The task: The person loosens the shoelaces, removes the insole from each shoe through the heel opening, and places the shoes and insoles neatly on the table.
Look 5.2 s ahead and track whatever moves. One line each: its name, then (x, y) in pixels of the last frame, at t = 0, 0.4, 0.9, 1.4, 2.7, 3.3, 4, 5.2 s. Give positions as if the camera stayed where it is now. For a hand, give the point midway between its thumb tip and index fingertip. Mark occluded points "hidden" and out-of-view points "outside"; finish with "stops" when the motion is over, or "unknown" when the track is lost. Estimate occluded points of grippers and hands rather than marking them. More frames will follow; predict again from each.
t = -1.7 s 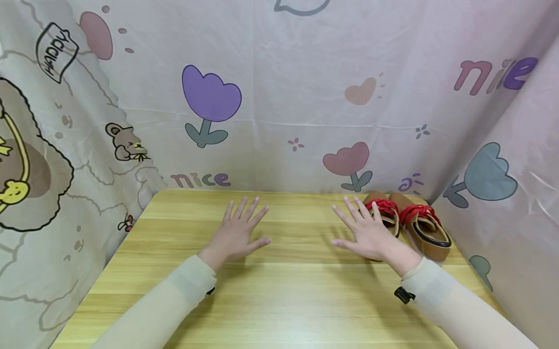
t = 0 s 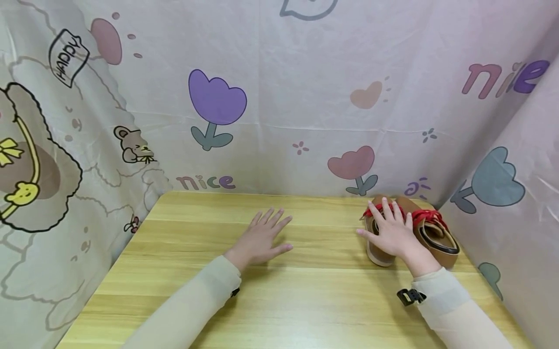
brown shoe with red laces: (383, 229) (383, 229) (383, 229) (383, 229) (380, 230) (370, 237) (357, 245) (336, 256)
red shoelace: (377, 210) (377, 210) (377, 210) (377, 210) (372, 212) (361, 220) (346, 229) (322, 242)
right hand: (360, 216) (362, 214) (366, 211) (370, 208) (376, 217) (366, 227) (349, 235) (326, 249)

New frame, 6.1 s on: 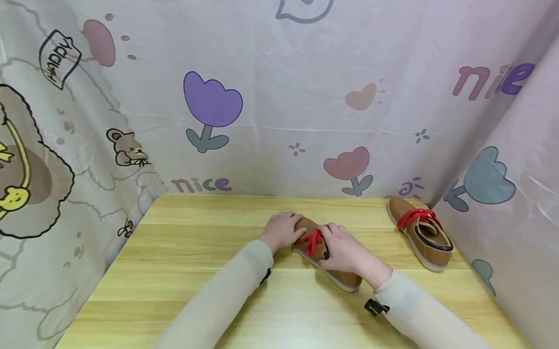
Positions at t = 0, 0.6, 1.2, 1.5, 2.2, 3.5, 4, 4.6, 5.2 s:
brown shoe with red laces: (324, 254) (312, 250) (301, 248) (298, 248) (298, 248) (288, 249) stops
red shoelace: (312, 241) (300, 243) (291, 243) (287, 243) (289, 240) (281, 243) stops
left hand: (300, 224) (283, 227) (269, 231) (264, 232) (269, 234) (256, 245) stops
right hand: (314, 247) (301, 247) (291, 246) (288, 246) (307, 242) (303, 246) (301, 245) (300, 245) (298, 237)

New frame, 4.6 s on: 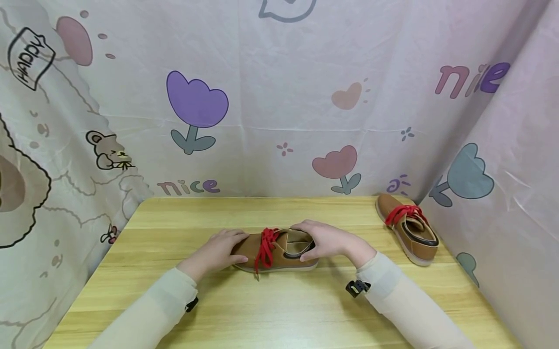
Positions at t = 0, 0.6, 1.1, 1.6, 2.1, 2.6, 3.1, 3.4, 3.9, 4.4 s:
red shoelace: (266, 245) (266, 245) (267, 246) (266, 247) (266, 248) (266, 247) (267, 250) (267, 250) (268, 247) (271, 235)
right hand: (290, 246) (287, 237) (274, 229) (259, 232) (263, 234) (262, 231) (255, 235) (257, 237) (259, 230) (276, 205)

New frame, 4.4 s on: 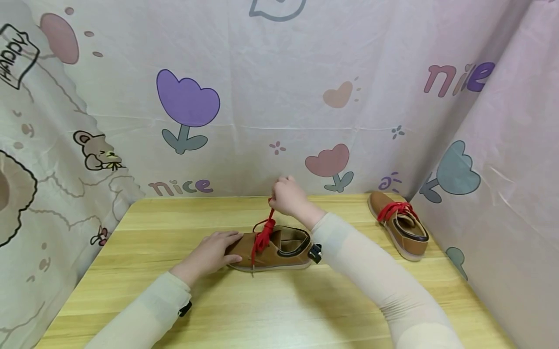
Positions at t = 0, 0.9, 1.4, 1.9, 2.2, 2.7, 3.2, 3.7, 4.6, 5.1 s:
red shoelace: (265, 234) (267, 236) (267, 236) (267, 236) (267, 236) (268, 234) (272, 228) (274, 226) (271, 231) (271, 231)
right hand: (269, 204) (285, 205) (272, 217) (265, 222) (266, 226) (269, 218) (279, 194) (290, 179) (280, 199) (267, 218)

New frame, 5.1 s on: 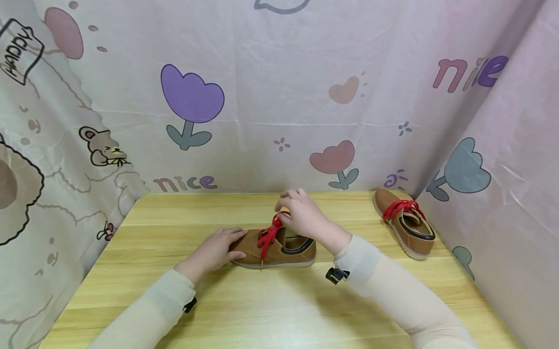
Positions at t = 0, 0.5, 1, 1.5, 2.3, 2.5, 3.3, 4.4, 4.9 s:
red shoelace: (273, 230) (268, 237) (267, 238) (271, 230) (280, 221) (281, 221) (282, 226) stops
right hand: (272, 216) (261, 237) (262, 241) (268, 223) (290, 186) (301, 176) (316, 177) (288, 212) (284, 224)

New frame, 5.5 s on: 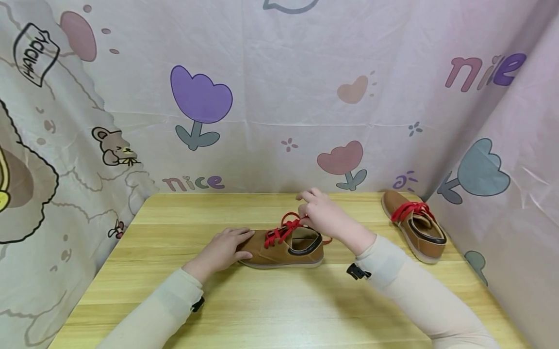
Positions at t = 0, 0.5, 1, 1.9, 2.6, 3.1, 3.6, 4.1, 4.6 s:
red shoelace: (288, 227) (290, 223) (290, 223) (287, 229) (287, 229) (287, 229) (287, 229) (280, 234) (279, 234)
right hand: (296, 224) (313, 192) (325, 174) (328, 175) (307, 198) (294, 212) (283, 234) (280, 242) (276, 236)

